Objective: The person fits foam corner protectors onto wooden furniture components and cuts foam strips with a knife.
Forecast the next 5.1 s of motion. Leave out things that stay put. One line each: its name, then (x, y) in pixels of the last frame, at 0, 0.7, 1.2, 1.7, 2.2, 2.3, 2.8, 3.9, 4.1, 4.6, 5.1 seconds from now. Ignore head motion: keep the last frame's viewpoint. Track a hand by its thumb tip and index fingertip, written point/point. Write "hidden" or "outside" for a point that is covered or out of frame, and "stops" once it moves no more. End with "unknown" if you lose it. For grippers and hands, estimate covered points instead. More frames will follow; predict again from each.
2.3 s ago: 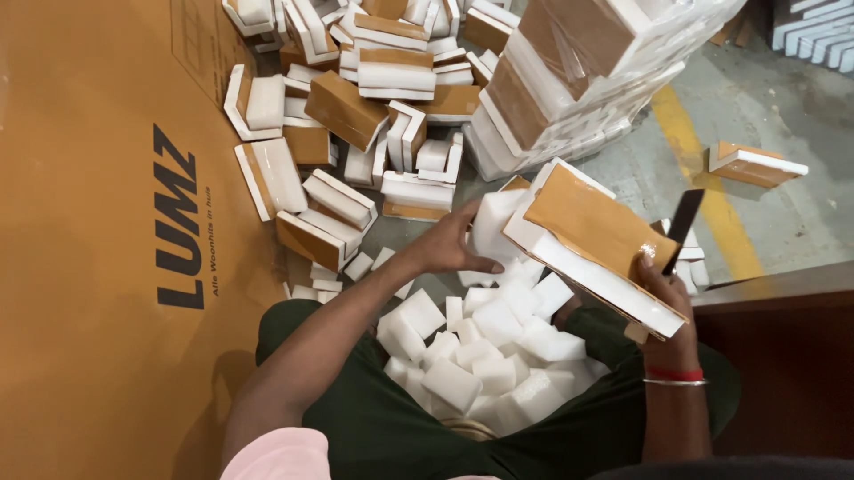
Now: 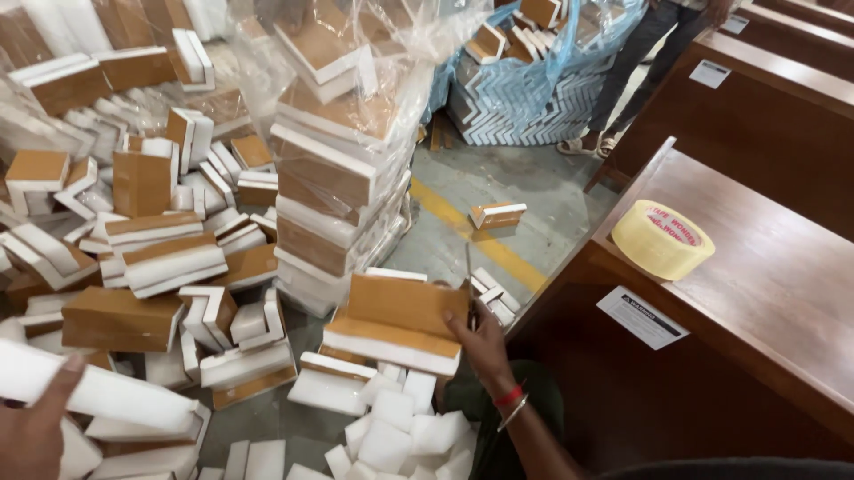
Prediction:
knife with dark blade: (470, 277) (479, 282) (422, 307) (438, 291) (366, 351) (375, 336) (470, 276) (413, 289) (404, 291) (385, 286) (355, 280)
brown and white corner protector: (398, 321) (403, 306) (372, 392) (337, 377) (338, 362) (343, 353) (382, 335) (409, 290) (416, 362) (493, 141) hidden
white foam block: (91, 388) (304, 437) (301, 434) (298, 432) stops
clear tape scrap: hidden hidden hidden hidden hidden hidden (335, 392) (235, 432) (214, 440) (197, 447) hidden
left hand: (83, 359)/(72, 372) (307, 458)/(306, 396) (264, 379)/(272, 343) (300, 367)/(298, 363) (304, 350)/(315, 377) (296, 345)/(307, 369) (316, 346)/(292, 314) (163, 447)/(158, 418) (161, 450)/(165, 418) (191, 458)/(190, 438) (231, 377)/(222, 336)
right hand: (449, 312)/(450, 299) (454, 307)/(453, 292) (416, 349)/(407, 326) (416, 336)/(423, 319) (356, 404)/(368, 363) (364, 394)/(370, 357) (453, 315)/(448, 309) (450, 290)/(455, 281) (413, 319)/(426, 310) (461, 236)/(461, 232) (355, 324)/(346, 308)

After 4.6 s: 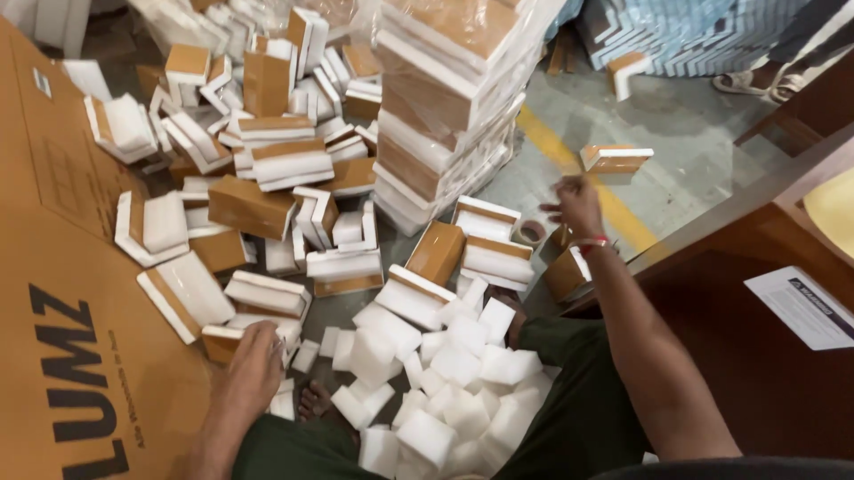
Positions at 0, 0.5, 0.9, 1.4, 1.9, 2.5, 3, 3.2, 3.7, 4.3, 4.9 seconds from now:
knife with dark blade: (467, 228) (440, 218) (458, 214) hidden hidden hidden hidden (366, 323) (406, 272) (474, 244) (421, 300)
white foam block: (380, 344) (380, 344) (380, 344) (380, 344) (380, 344) (380, 344) (380, 344) (380, 344) (377, 298) (404, 302) (406, 298)
left hand: (279, 352)/(279, 335) (316, 293)/(311, 253) (226, 299)/(252, 311) outside outside outside outside outside (323, 346)/(281, 322) (398, 317)/(392, 307) (398, 317)/(392, 300)
right hand: (560, 185)/(561, 181) (434, 263)/(427, 245) (440, 252)/(436, 239) unknown

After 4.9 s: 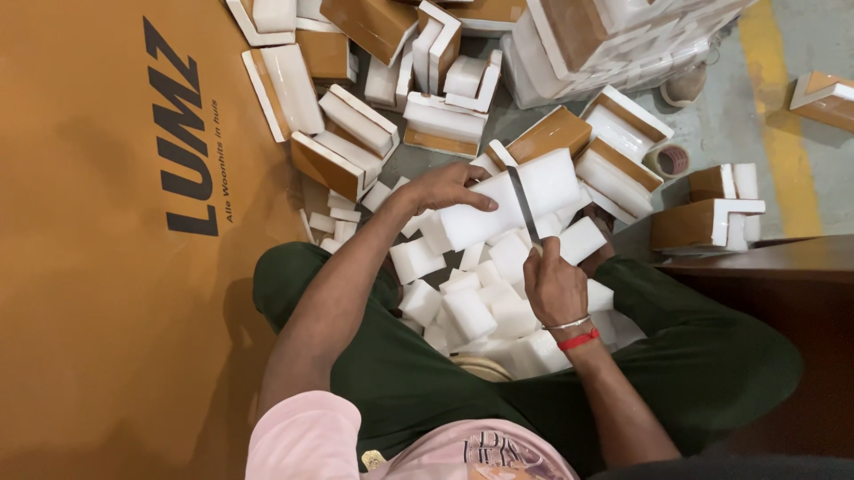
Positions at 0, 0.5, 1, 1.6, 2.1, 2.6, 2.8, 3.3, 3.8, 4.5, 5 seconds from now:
knife with dark blade: (524, 208) (522, 209) (520, 211) (515, 209) (516, 209) (518, 195) (519, 207) (524, 195) (523, 211) (533, 216) (527, 230)
white foam block: (510, 199) (508, 199) (508, 198) (499, 197) (501, 197) (516, 204) (516, 181) (534, 200) (529, 189) (552, 207) (551, 210)
left hand: (493, 212)/(493, 193) (494, 213)/(493, 195) (496, 213)/(493, 195) (489, 214)/(479, 194) (489, 219)/(479, 202) (502, 230)/(492, 204) (499, 213)/(495, 177) (505, 228)/(502, 199) (502, 217)/(493, 194) (516, 234)/(512, 204) (498, 235)/(550, 229)

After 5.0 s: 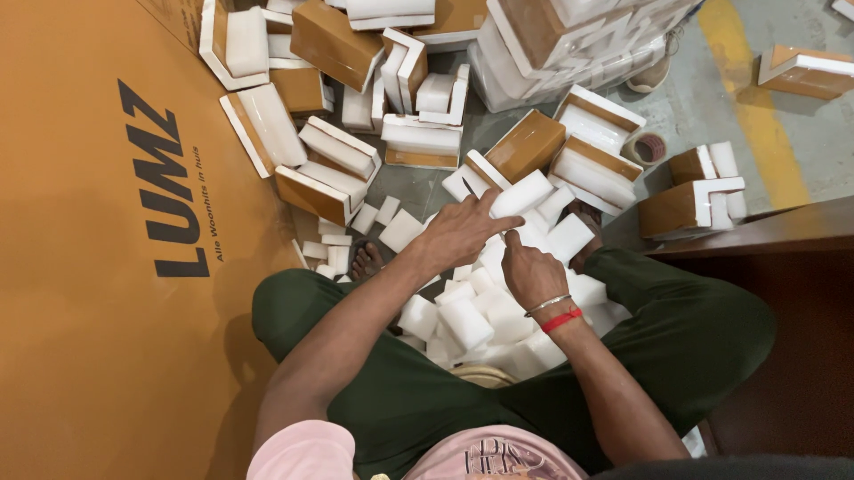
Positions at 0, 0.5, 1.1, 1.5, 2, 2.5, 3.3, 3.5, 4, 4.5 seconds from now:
knife with dark blade: (502, 223) (499, 238) (604, 203) (629, 189) (638, 178) (630, 166) (591, 164) (568, 167) (548, 169) (548, 179)
white foam block: (507, 203) (491, 194) (470, 208) (491, 308) (509, 296) (506, 303) stops
brown and white corner protector: (486, 171) (486, 171) (486, 171) (486, 171) (486, 171) (495, 176) (496, 161) (493, 148) (465, 131) (466, 136)
white foam block: (463, 184) (463, 184) (463, 184) (463, 184) (463, 184) (470, 185) (487, 184) (481, 172) (476, 172) (470, 177)
left hand: (474, 234)/(522, 218) (461, 232)/(503, 207) (449, 236)/(473, 200) (498, 312)/(534, 266) (501, 307)/(491, 253) (498, 215)/(500, 199) (483, 170)/(481, 148) (479, 148)/(479, 118) (480, 145)/(480, 103) (492, 147)/(480, 102)
right hand: (512, 252)/(515, 244) (518, 267)/(521, 261) (612, 248)/(623, 254) (642, 238)/(650, 246) (642, 229)/(649, 236) (633, 221)/(642, 219) (605, 217)/(605, 210) (585, 224)/(583, 212) (556, 231)/(566, 214) (558, 238)/(567, 223)

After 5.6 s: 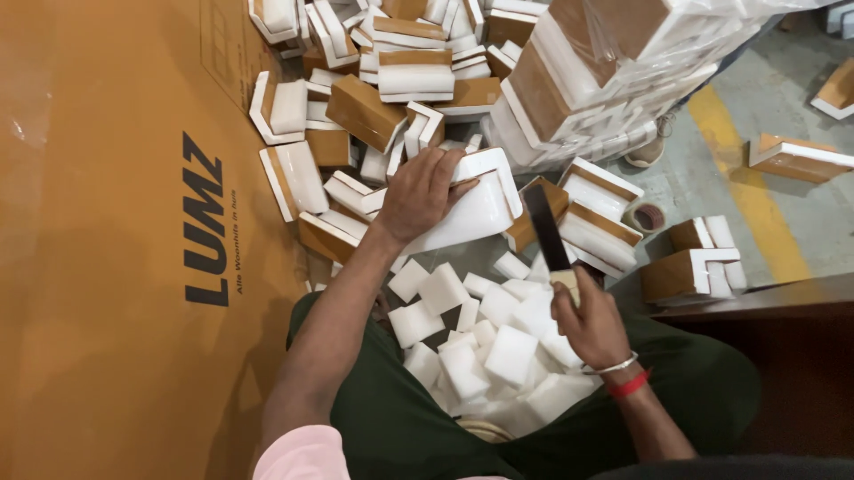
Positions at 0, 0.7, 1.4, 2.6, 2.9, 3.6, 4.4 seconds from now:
knife with dark blade: (548, 233) (534, 232) (536, 232) (589, 211) (566, 208) (604, 194) (538, 231)
brown and white corner protector: (460, 183) (460, 185) (465, 186) (473, 211) (498, 235) (512, 234) (444, 164)
white foam block: (464, 217) (465, 223) (470, 222) (473, 233) (506, 246) (533, 238) (457, 155)
left hand: (476, 183)/(459, 150) (476, 186)/(457, 150) (476, 184)/(455, 150) (467, 185)/(445, 160) (476, 185)/(455, 163) (513, 231)/(509, 184) (419, 150)/(441, 137)
right hand: (558, 287)/(559, 288) (535, 288)/(538, 286) (535, 288)/(544, 293) (555, 264)/(558, 250) (511, 271)/(551, 236) (536, 259)/(582, 230) (532, 274)/(526, 265)

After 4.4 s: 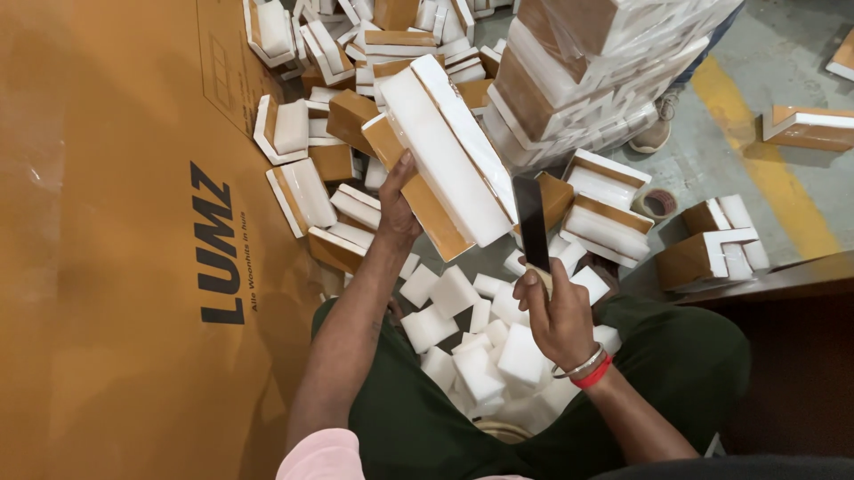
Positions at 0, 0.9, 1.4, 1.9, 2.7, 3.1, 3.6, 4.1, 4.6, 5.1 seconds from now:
knife with dark blade: (534, 227) (548, 222) (526, 242) (581, 185) (668, 190) (546, 261) (535, 275) (547, 278) (573, 189) (531, 218)
brown and white corner protector: (435, 167) (455, 171) (457, 176) (488, 207) (458, 221) (410, 251) (609, 264) outside outside hidden
white foam block: (447, 156) (476, 156) (472, 152) (517, 206) (594, 214) (510, 283) (514, 342) (526, 344) (524, 234) (511, 269)
left hand: (408, 154)/(433, 138) (432, 156)/(450, 143) (423, 155)/(446, 144) (497, 197)/(472, 156) (454, 199)/(445, 172) (431, 273)/(428, 222) (618, 276)/(601, 243) (637, 224)/(648, 157) (471, 190)/(489, 173) (489, 217)/(487, 210)
right hand: (530, 272)/(524, 263) (523, 262)/(517, 258) (498, 267)/(486, 270) (531, 242)/(557, 213) (584, 233)/(610, 230) (530, 303)/(546, 271) (554, 369)/(526, 323) (566, 371)/(541, 322) (535, 258)/(549, 229) (520, 271)/(529, 249)

